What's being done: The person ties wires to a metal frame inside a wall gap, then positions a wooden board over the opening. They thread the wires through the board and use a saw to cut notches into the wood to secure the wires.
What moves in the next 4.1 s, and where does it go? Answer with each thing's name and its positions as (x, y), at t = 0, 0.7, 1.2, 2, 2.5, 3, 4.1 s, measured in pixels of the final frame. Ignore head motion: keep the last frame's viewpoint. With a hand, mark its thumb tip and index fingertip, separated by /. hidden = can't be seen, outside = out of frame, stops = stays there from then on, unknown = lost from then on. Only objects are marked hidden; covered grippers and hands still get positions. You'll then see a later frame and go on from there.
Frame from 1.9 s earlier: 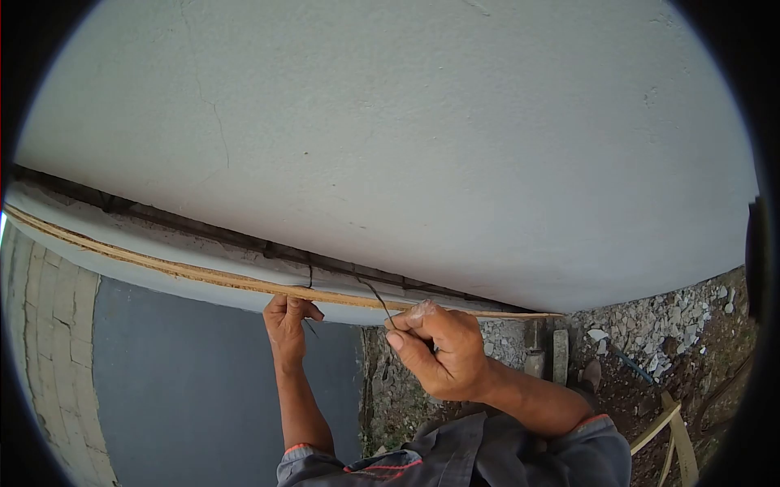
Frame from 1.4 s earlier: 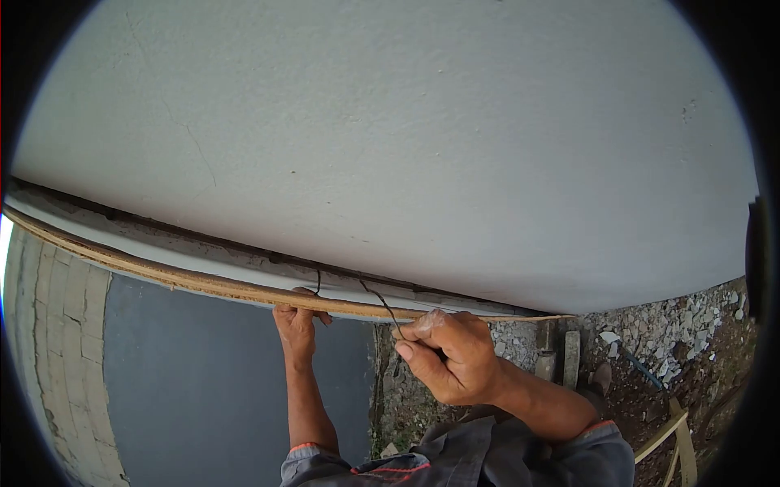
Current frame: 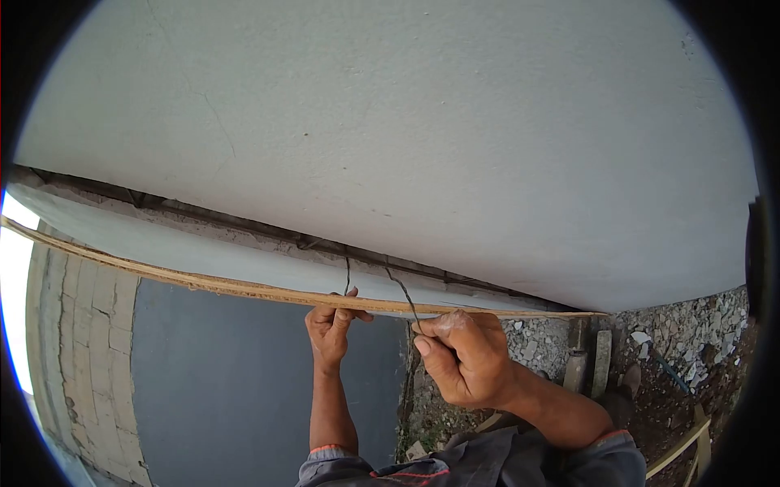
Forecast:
long narrow plywood board: (219, 285) (232, 267) (236, 221) (305, 194) (350, 214) (356, 200) (383, 220)
dark tie wire strand: (406, 293) (423, 305) (430, 294) (444, 279) (434, 293) (445, 288) (456, 274)
dark tie wire strand: (347, 280) (353, 253) hidden hidden hidden hidden (387, 267)
left hand: (348, 307)/(361, 304) (348, 300)/(360, 300) (357, 291)/(365, 299) (358, 292)/(367, 296) (360, 289)/(374, 289) (354, 280)/(361, 271) (357, 300)/(352, 292)
right hand: (419, 344)/(425, 333) (422, 333)/(430, 326) (420, 321)/(424, 318) (439, 313)/(445, 309) (441, 333)/(447, 315) (461, 331)/(466, 315) (424, 310)/(447, 272)

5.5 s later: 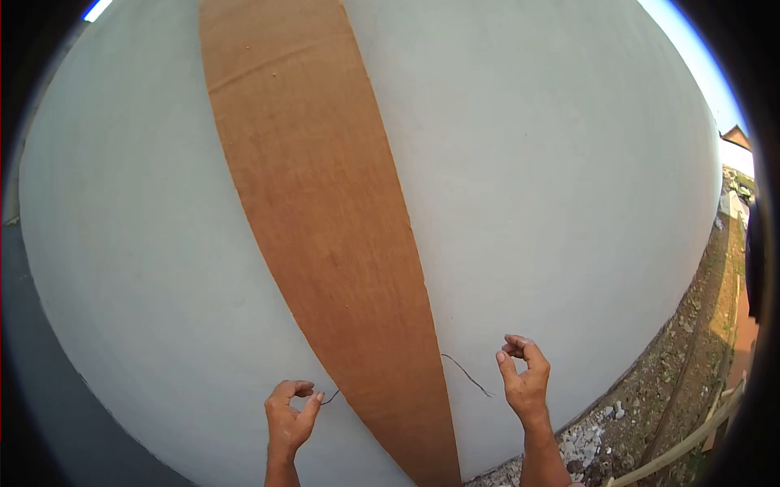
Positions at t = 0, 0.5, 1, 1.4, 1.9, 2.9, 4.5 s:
dark tie wire strand: (329, 399) (307, 407) (307, 407) (307, 407) hidden hidden hidden
left hand: (324, 400)/(312, 390) outside/(419, 478) outside outside (514, 472)/(516, 462) (652, 350)/(651, 349) (708, 279)/(707, 281)
right hand: (500, 356)/(508, 340) (599, 429)/(605, 426) outside outside outside outside (721, 364)/(720, 369)

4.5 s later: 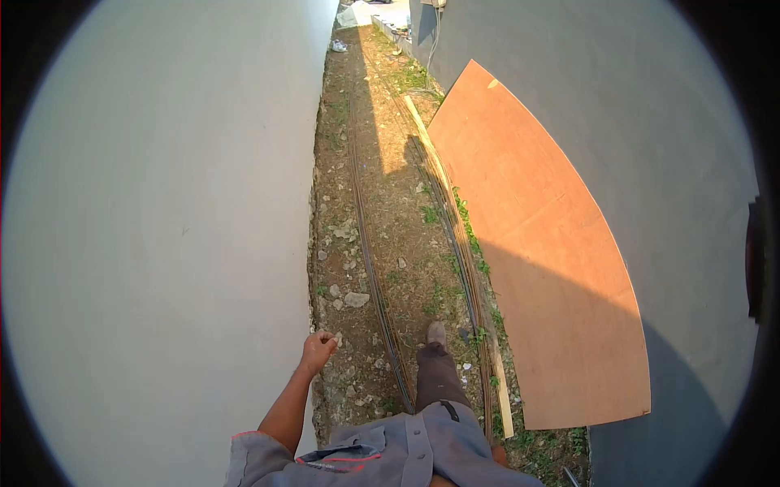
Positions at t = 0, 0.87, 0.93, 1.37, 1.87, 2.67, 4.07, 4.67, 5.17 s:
curved pruning saw with orange handle: hidden hidden hidden hidden (391, 62) (391, 62) (391, 62) (392, 65) (385, 47)
left hand: (335, 335)/(333, 340) (330, 210)/(331, 212) (330, 178)/(330, 181) (328, 120)/(329, 123) (327, 128)/(328, 128) (334, 59)/(333, 60) (348, 38)/(343, 41) stops
right hand: (482, 448)/(486, 451) outside outside outside outside (380, 37)/(384, 40) (385, 58)/(387, 61) (391, 74)/(398, 72) (381, 52)/(382, 53)

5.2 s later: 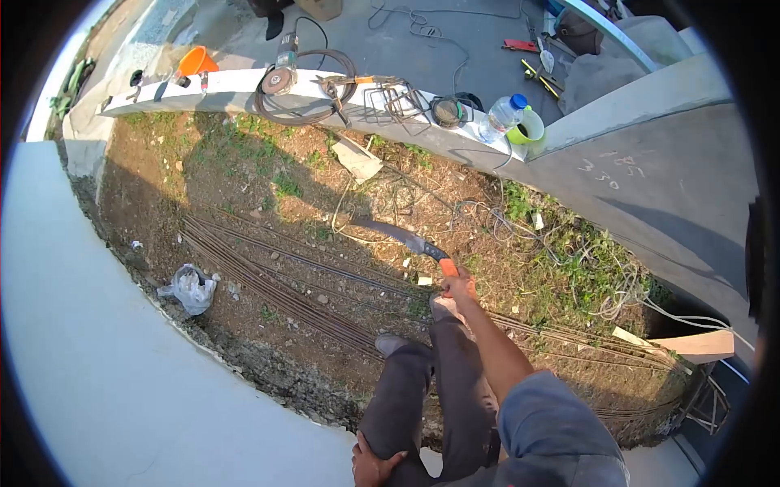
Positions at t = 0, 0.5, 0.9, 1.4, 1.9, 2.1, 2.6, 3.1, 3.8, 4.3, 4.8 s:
curved pruning saw with orange handle: (414, 242) (592, 391) (540, 479) outside outside outside outside (618, 477) (700, 421) (705, 401) (710, 381)
left hand: (407, 455)/(354, 434) (371, 456)/(357, 436) (347, 450)/(334, 430) (450, 447)/(436, 434) (535, 444)/(530, 429) (558, 438)/(551, 430) (652, 411)/(652, 406) (673, 451)/(672, 447) (694, 425)/(692, 426) (704, 401)/(703, 401) (709, 384)/(709, 384)
right hand: (442, 280)/(447, 276) (575, 402)/(583, 394) (528, 479)/(525, 481) outside outside outside outside (623, 477)/(616, 479) unknown

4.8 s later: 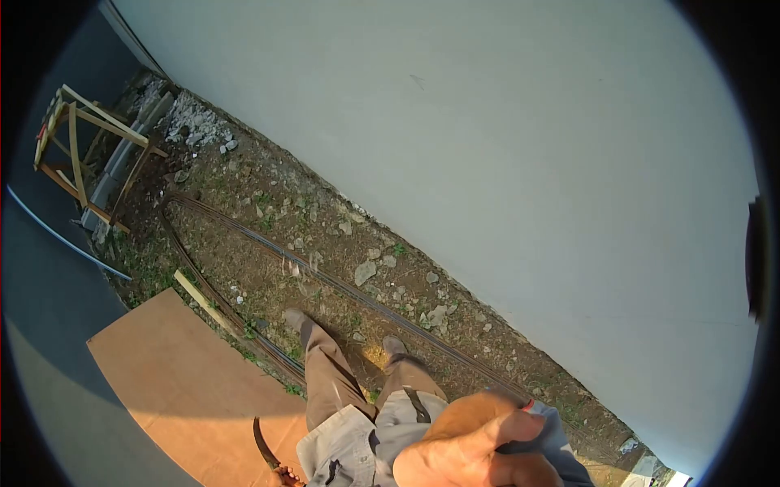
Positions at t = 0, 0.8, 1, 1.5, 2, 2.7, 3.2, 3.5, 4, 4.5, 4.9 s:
curved pruning saw with orange handle: (267, 453) (152, 148) (197, 139) (255, 139) (213, 104) (160, 65) (141, 42) (139, 42) (131, 18) (114, 19) (112, 24)
left hand: (286, 464)/(287, 464) (129, 160)/(137, 156) (68, 139)/(79, 118) (67, 93)/(68, 88) (98, 74)/(101, 70) (89, 124)/(87, 131) (102, 134)/(102, 140) (110, 83)/(111, 87) (105, 49)/(107, 50) (97, 52)/(99, 53) (97, 58)/(99, 59)
right hand: outside (163, 164)/(161, 148) (198, 146)/(203, 137) (258, 142)/(264, 142) (216, 103)/(222, 103) (165, 64)/(168, 62) (143, 43)/(146, 41) (141, 42)/(144, 41) (122, 33)/(126, 29) (104, 37)/(109, 33) (102, 39)/(107, 36)

